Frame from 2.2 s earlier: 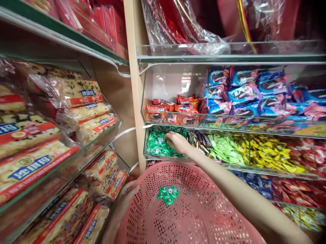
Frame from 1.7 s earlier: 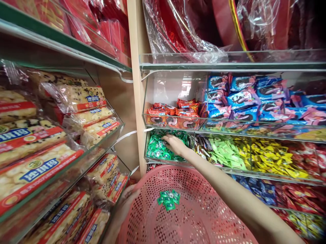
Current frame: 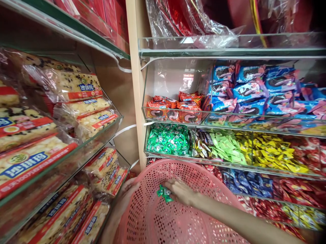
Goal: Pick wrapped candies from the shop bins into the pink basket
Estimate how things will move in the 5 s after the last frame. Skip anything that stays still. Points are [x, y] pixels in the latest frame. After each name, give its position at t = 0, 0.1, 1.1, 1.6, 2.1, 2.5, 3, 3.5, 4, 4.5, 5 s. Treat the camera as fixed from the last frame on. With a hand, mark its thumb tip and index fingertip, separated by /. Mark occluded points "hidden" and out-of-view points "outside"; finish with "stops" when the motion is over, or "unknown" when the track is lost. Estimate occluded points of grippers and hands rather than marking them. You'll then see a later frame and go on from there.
green wrapped candy: hidden hidden hidden hidden hidden hidden [168, 153] [169, 178] [167, 184] hidden hidden

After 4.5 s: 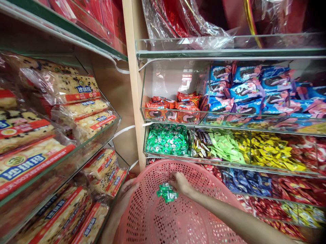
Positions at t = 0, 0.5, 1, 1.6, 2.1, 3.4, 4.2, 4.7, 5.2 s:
green wrapped candy: hidden hidden hidden [169, 144] [176, 167] [165, 190] hidden hidden hidden
right hand: [170, 182]/[170, 182] [159, 158]/[159, 161] [160, 144]/[163, 140] [171, 142]/[168, 144] [181, 166]/[180, 167] [166, 190]/[165, 189] [167, 182]/[167, 187] [171, 157]/[170, 159] [177, 145]/[176, 143]

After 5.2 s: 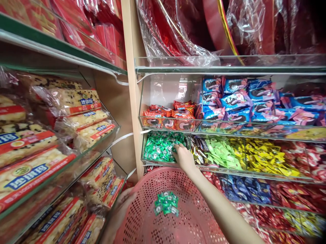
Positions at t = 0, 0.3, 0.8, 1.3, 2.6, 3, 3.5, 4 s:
green wrapped candy: hidden hidden hidden [169, 167] [157, 201] [157, 201] hidden hidden
right hand: [175, 152]/[174, 150] [178, 150]/[175, 148] [177, 148]/[173, 145] [171, 166]/[169, 163] [159, 202]/[161, 199] [159, 201]/[161, 204] [153, 193]/[160, 200] [166, 176]/[165, 180]

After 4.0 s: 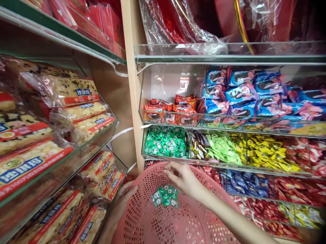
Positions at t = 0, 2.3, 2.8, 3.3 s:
pink perforated plastic basket: [178, 216] [186, 215] [206, 224] [227, 236]
right hand: [166, 170]/[166, 174] [259, 223]/[239, 204] [280, 235]/[262, 215] [308, 238]/[278, 217]

